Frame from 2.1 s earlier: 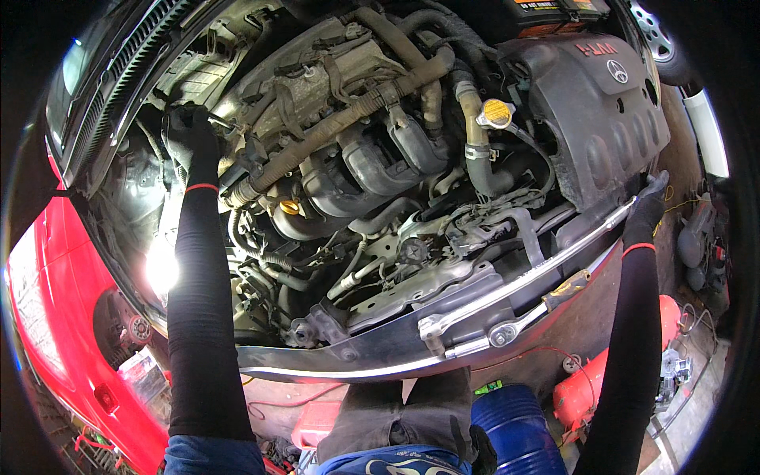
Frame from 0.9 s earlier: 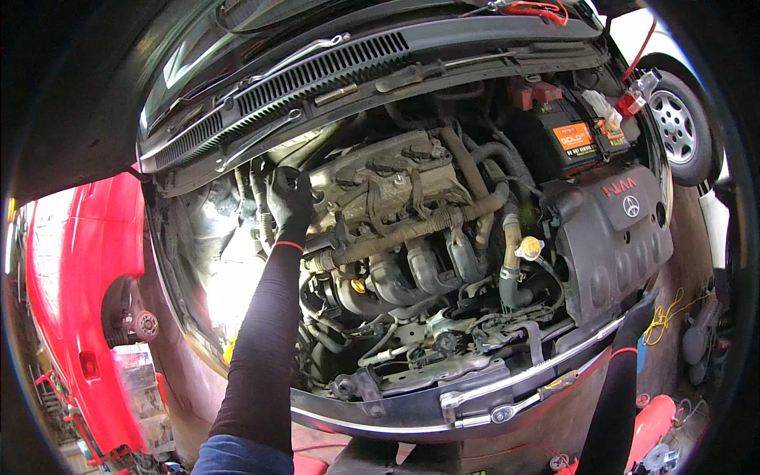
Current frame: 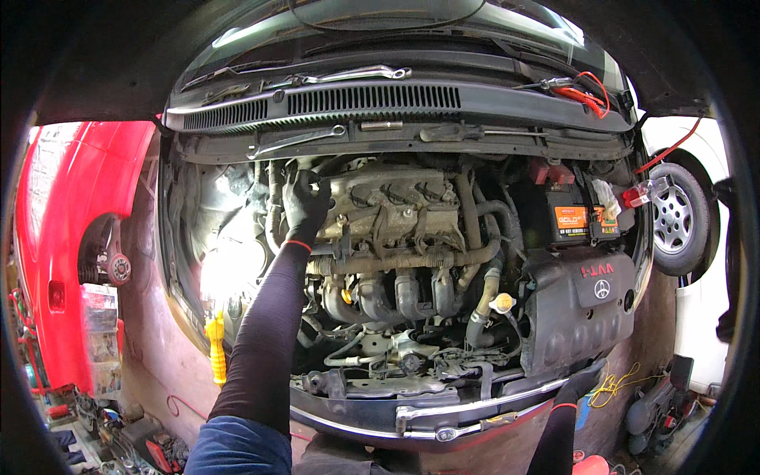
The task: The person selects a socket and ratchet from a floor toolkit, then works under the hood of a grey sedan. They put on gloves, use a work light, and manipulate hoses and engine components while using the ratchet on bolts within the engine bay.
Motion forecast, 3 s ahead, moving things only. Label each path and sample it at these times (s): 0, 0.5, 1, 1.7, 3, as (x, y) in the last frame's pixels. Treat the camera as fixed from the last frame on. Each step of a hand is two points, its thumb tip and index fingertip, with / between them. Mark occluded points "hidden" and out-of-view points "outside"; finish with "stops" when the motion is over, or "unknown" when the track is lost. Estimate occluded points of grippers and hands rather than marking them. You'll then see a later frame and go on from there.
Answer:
ratchet with extension bar and socket: (323, 196) (326, 199) (325, 201) (328, 201) (316, 117)
left hand: (326, 181)/(316, 183) (324, 186)/(315, 187) (325, 186)/(315, 186) (326, 184)/(318, 184) (258, 113)/(251, 110)

